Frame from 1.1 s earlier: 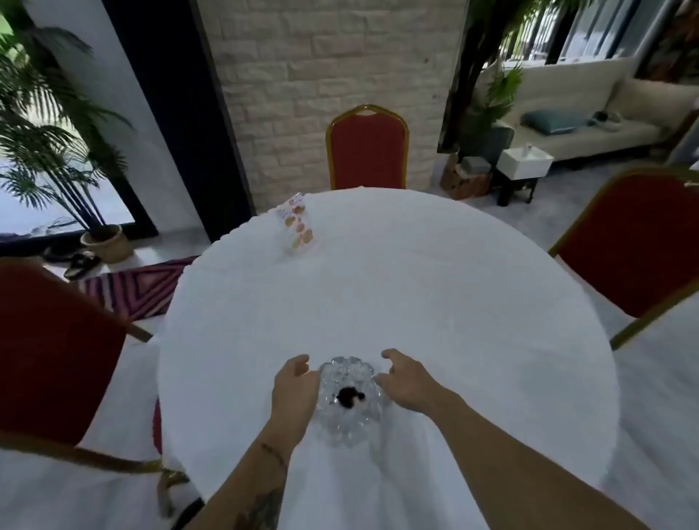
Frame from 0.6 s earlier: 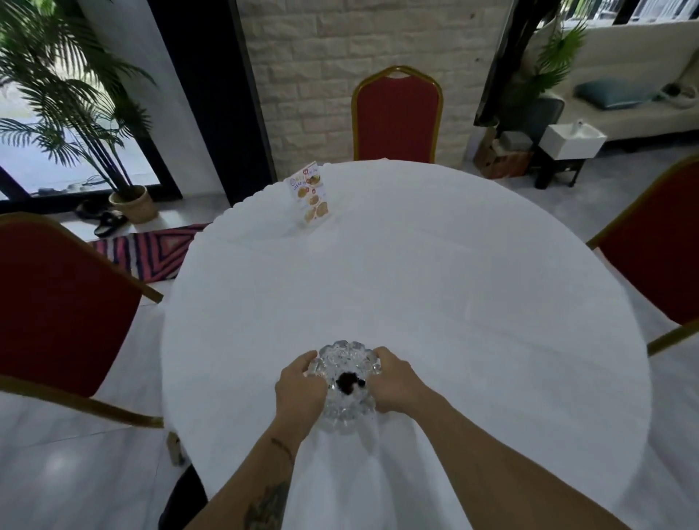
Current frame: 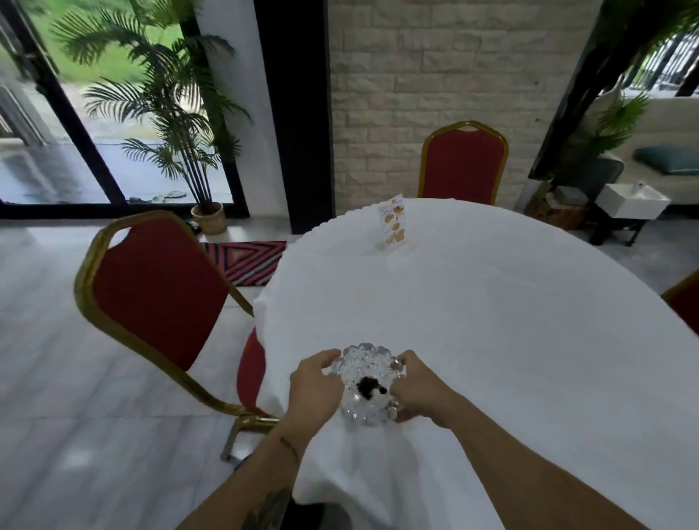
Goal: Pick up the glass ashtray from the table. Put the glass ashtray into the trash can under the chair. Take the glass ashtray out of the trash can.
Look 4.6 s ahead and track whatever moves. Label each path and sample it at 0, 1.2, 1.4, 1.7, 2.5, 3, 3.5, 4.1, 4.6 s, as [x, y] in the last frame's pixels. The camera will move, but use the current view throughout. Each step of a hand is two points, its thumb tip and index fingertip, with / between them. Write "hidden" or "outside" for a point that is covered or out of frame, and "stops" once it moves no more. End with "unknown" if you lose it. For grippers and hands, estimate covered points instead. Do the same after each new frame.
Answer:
glass ashtray: [367, 384] [219, 476] [236, 479] [249, 481] [258, 498] [256, 505] [246, 501] [248, 496] [246, 492]
left hand: [334, 376]/[337, 350] [198, 474]/[210, 450] [216, 472]/[224, 457] [232, 476]/[235, 466] [248, 508]/[255, 485] [241, 512]/[253, 489] [231, 502]/[246, 482] [232, 501]/[246, 478] [229, 479]/[235, 461]
right hand: [397, 391]/[391, 371] [244, 477]/[240, 450] [261, 478]/[253, 449] [275, 476]/[265, 459] [278, 496]/[266, 481] [278, 507]/[263, 493] [265, 499]/[253, 489] [273, 500]/[260, 477] [269, 481]/[262, 459]

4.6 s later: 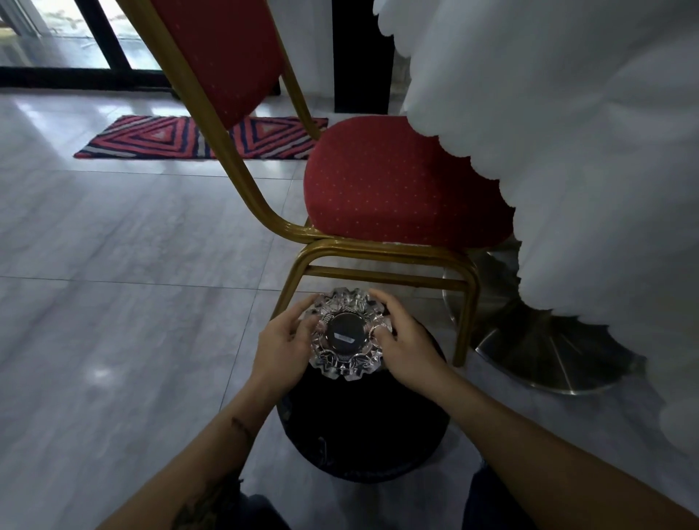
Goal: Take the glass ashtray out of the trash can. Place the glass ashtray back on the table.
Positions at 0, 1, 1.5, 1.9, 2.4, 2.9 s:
glass ashtray: [346, 333] outside hidden hidden outside outside
left hand: [311, 315]/[319, 291] outside unknown
right hand: [381, 325]/[367, 290] outside unknown

